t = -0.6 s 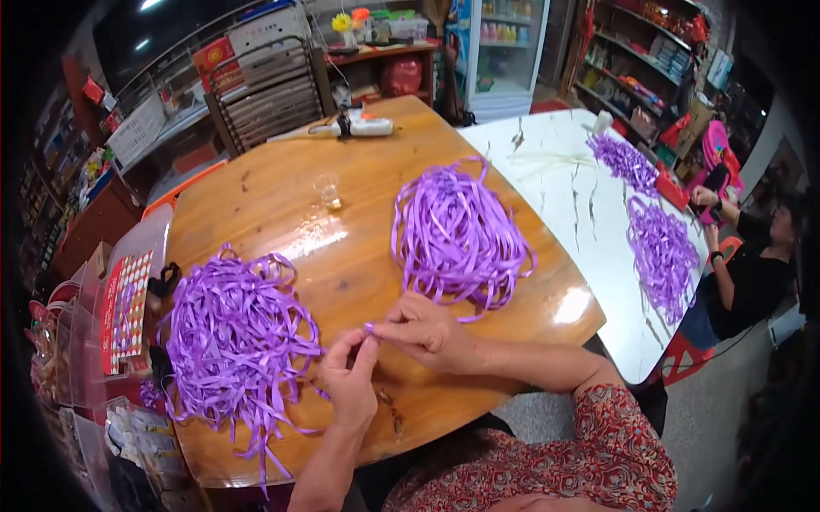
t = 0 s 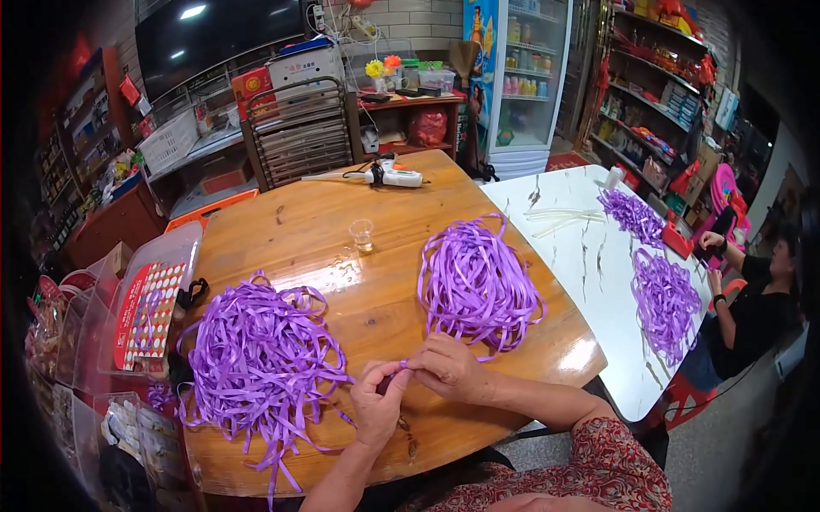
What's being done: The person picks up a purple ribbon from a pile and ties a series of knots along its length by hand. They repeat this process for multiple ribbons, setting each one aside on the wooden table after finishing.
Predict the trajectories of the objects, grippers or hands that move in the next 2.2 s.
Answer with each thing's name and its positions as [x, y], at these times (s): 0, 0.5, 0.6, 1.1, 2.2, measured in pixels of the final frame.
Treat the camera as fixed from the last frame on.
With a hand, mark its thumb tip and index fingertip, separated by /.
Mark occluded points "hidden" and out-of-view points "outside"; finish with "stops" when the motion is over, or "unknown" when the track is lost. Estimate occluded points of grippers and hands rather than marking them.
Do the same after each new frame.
right hand: [415, 371]/[414, 365] [412, 371]/[403, 355] [414, 372]/[402, 358] [434, 384]/[413, 369] [424, 366]/[422, 362]

